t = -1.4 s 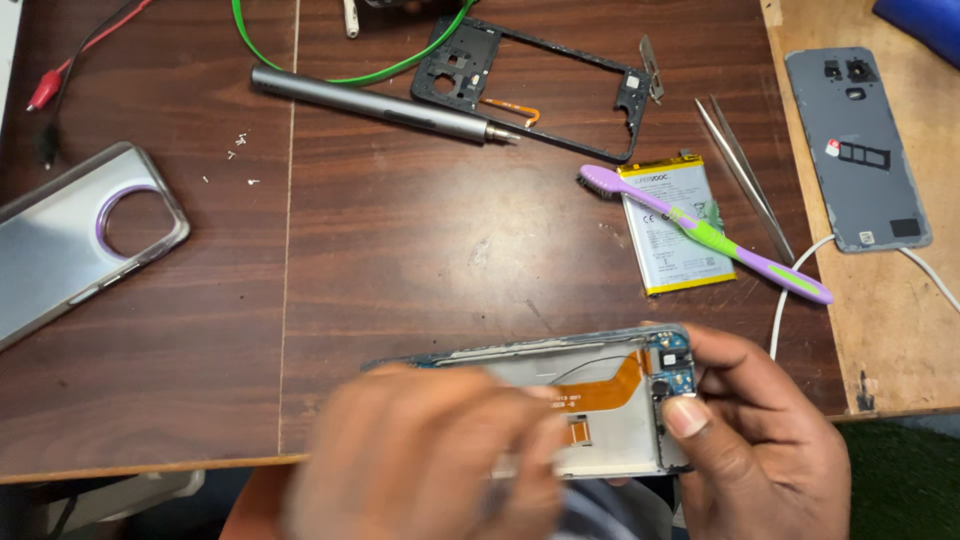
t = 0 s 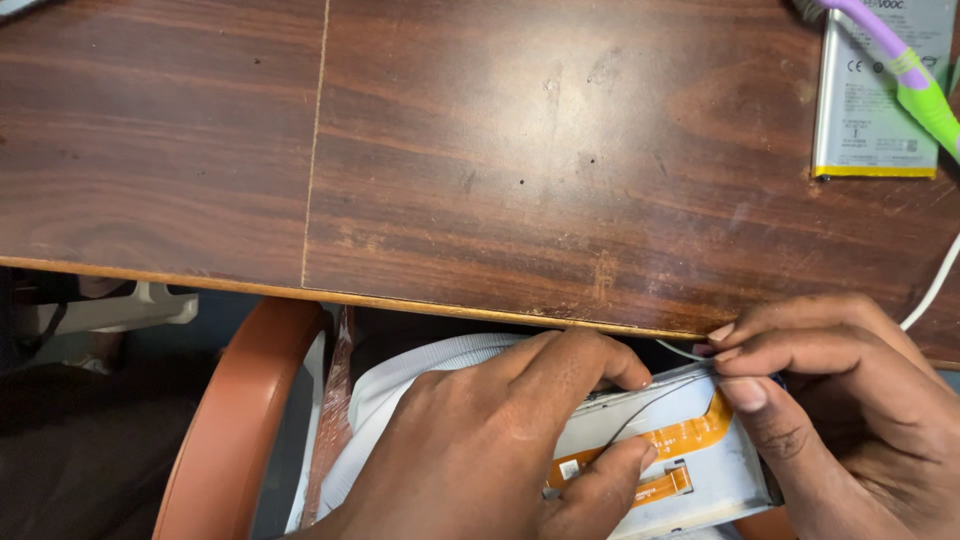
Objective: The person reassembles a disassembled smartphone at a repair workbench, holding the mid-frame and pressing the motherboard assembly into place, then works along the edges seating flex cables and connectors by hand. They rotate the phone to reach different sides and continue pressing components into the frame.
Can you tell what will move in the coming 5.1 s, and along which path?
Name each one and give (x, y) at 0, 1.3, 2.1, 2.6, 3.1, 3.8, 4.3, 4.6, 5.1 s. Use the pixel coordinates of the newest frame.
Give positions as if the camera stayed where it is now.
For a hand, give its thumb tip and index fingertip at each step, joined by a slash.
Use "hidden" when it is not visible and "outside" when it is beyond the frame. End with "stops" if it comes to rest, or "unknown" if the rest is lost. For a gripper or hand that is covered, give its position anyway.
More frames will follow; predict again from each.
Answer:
opened smartphone mid-frame with motherboard: (618, 447) (598, 451) (620, 452) (621, 453) (621, 462) (628, 479) (656, 513) (631, 507) (551, 334)
left hand: (629, 460)/(616, 390) (572, 389)/(589, 388) (611, 423)/(609, 408) (612, 425)/(616, 415) (617, 430)/(621, 406) (625, 447)/(615, 441) (636, 478)/(619, 452) (651, 503)/(630, 395) (552, 351)/(455, 190)
right hand: (735, 376)/(725, 366) (700, 381)/(705, 359) (707, 401)/(708, 360) (782, 374)/(732, 344) (715, 399)/(700, 383) (691, 416)/(683, 407) (686, 472)/(670, 473) (706, 467)/(684, 451) (678, 369)/(670, 327)

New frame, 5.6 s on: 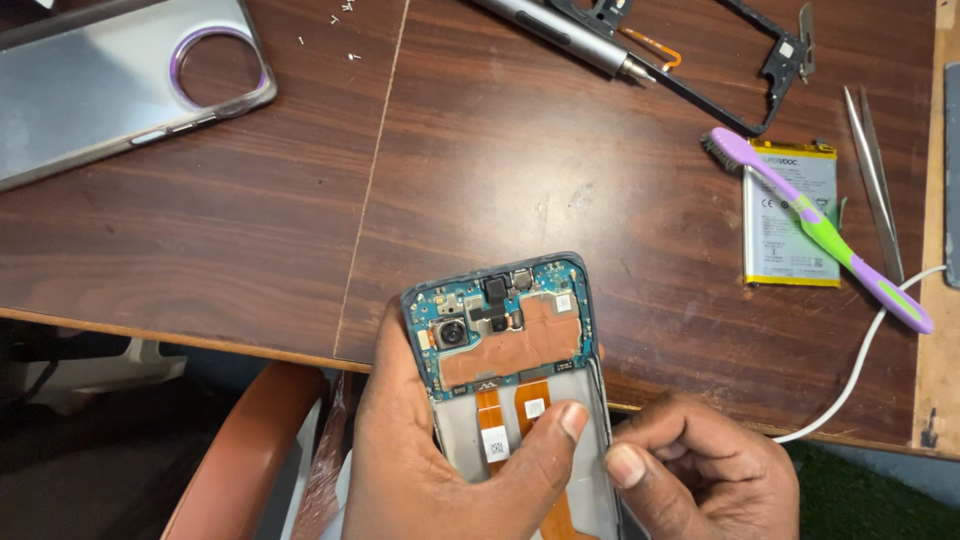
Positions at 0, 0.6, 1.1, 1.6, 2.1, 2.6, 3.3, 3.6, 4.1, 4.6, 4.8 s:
opened smartphone mid-frame with motherboard: (518, 417) (534, 439) (560, 444) (564, 444) (551, 442) (550, 431) (556, 428) (578, 435) (569, 441) (557, 447) (562, 447)
left hand: (555, 413)/(511, 312) (577, 441)/(553, 343) (596, 449)/(576, 352) (597, 440)/(574, 352) (592, 432)/(557, 352) (594, 428)/(539, 371) (606, 440)/(537, 379) (602, 440)/(537, 394) (607, 445)/(531, 404) (609, 449)/(517, 408) (612, 451)/(520, 407)
right hand: (620, 458)/(635, 460) (628, 421)/(656, 385) (639, 444)/(655, 391) (658, 438)/(664, 410) (668, 425)/(731, 395) (664, 469)/(668, 444) (657, 429)/(723, 403) (661, 427)/(727, 397) (655, 441)/(716, 420) (648, 457)/(686, 443) (649, 458)/(693, 442)

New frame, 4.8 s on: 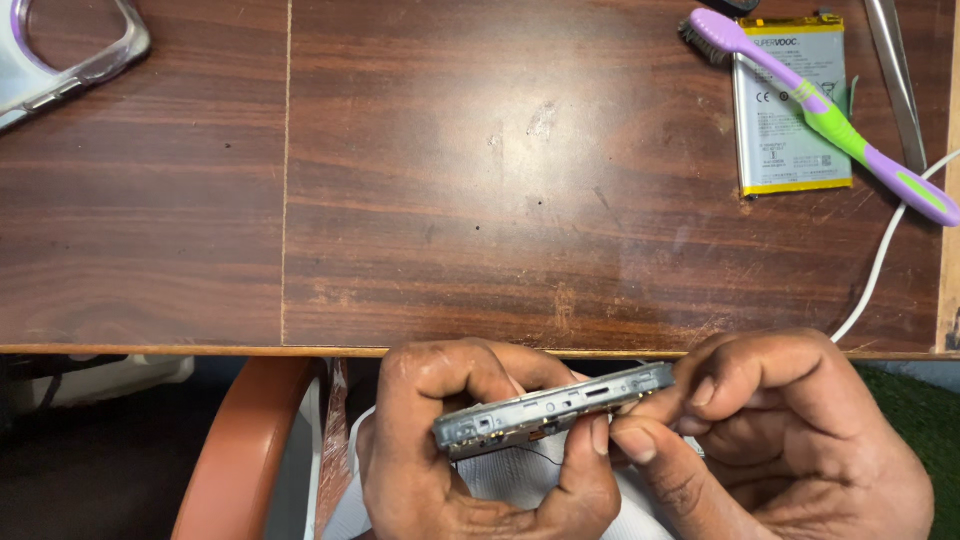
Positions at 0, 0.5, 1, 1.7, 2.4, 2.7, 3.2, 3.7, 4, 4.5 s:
opened smartphone mid-frame with motherboard: (550, 413) (542, 415) (490, 413) (499, 415) (502, 420) (495, 422) (496, 415) (505, 429) (563, 456) (594, 449)
left hand: (602, 413)/(496, 379) (603, 407)/(490, 384) (569, 406)/(445, 366) (578, 406)/(456, 367) (576, 413)/(456, 370) (572, 409)/(452, 369) (575, 400)/(455, 355) (578, 411)/(486, 370) (621, 441)/(539, 387) (654, 436)/(611, 384)
right hand: (648, 408)/(694, 387) (651, 415)/(691, 395) (612, 410)/(654, 383) (614, 414)/(662, 391) (616, 427)/(665, 406) (610, 423)/(653, 398) (626, 466)/(663, 394) (654, 441)/(694, 389) (667, 451)/(676, 340) (683, 430)/(688, 354)

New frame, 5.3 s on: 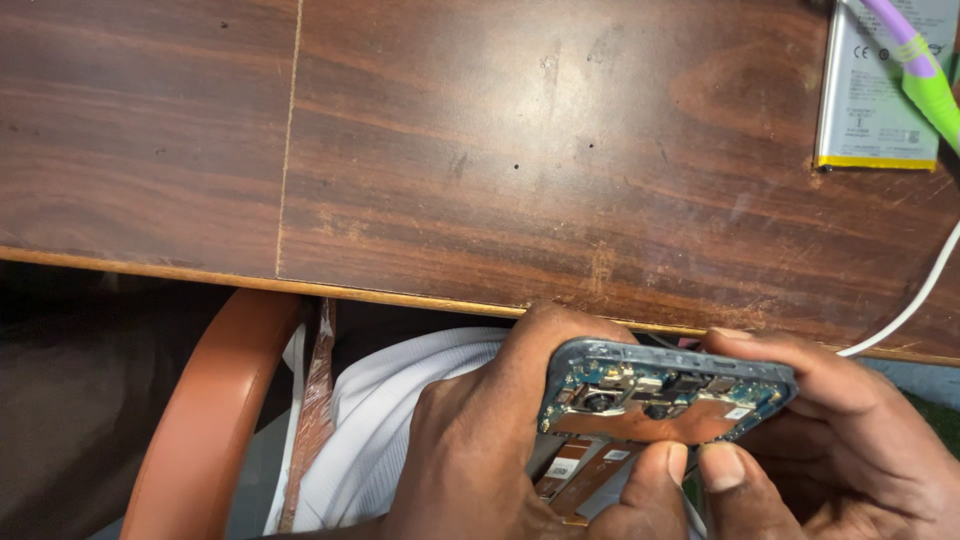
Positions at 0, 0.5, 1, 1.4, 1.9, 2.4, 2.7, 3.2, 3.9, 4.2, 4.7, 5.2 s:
opened smartphone mid-frame with motherboard: (638, 423) (606, 414) (584, 405) (578, 405) (579, 405) (575, 402) (571, 402) (570, 400) (574, 400) (572, 404) (569, 410) (564, 406)
left hand: (669, 438)/(620, 357) (653, 436)/(621, 356) (629, 414)/(573, 275) (639, 419)/(563, 248) (646, 412)/(567, 252) (632, 410)/(563, 261) (630, 408)/(556, 262) (630, 408)/(555, 262) (636, 406)/(557, 255) (639, 403)/(567, 260) (638, 405)/(560, 281) (644, 406)/(564, 283)
right hand: (713, 423)/(734, 339) (709, 410)/(728, 311) (694, 402)/(730, 294) (692, 384)/(718, 292) (695, 379)/(721, 298) (680, 425)/(705, 389) (651, 411)/(674, 402) (664, 410)/(684, 394) (682, 410)/(724, 359) (665, 411)/(706, 335) (664, 410)/(691, 345) (657, 417)/(690, 349)

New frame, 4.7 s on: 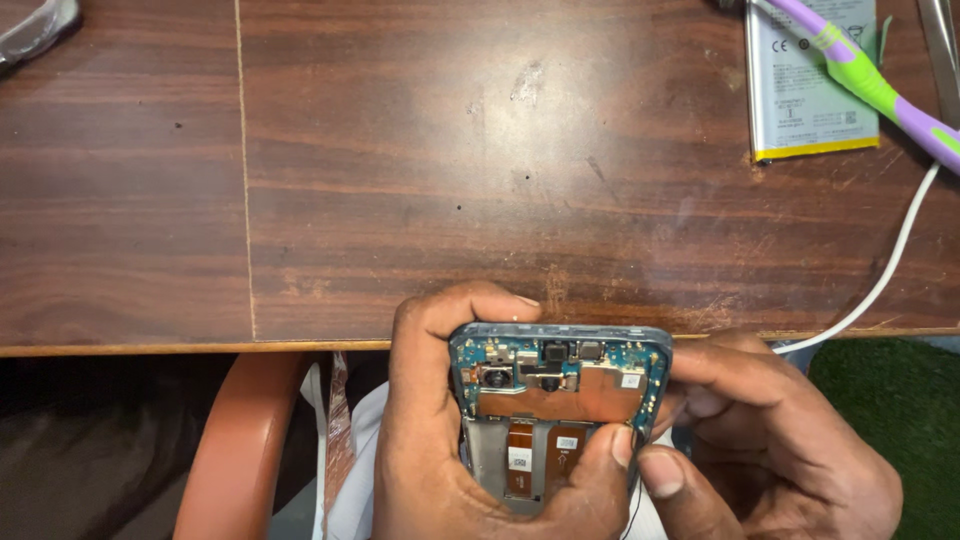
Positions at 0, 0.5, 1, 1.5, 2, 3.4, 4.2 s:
left hand: (608, 420)/(524, 305) (612, 420)/(527, 307) (606, 412)/(531, 325) (615, 417)/(533, 332) (620, 435)/(527, 344) stops
right hand: (651, 417)/(671, 348) (645, 425)/(670, 353) (642, 426)/(665, 353) (643, 436)/(665, 364) (656, 454)/(674, 379) (653, 441)/(668, 387) (668, 451)/(668, 390)

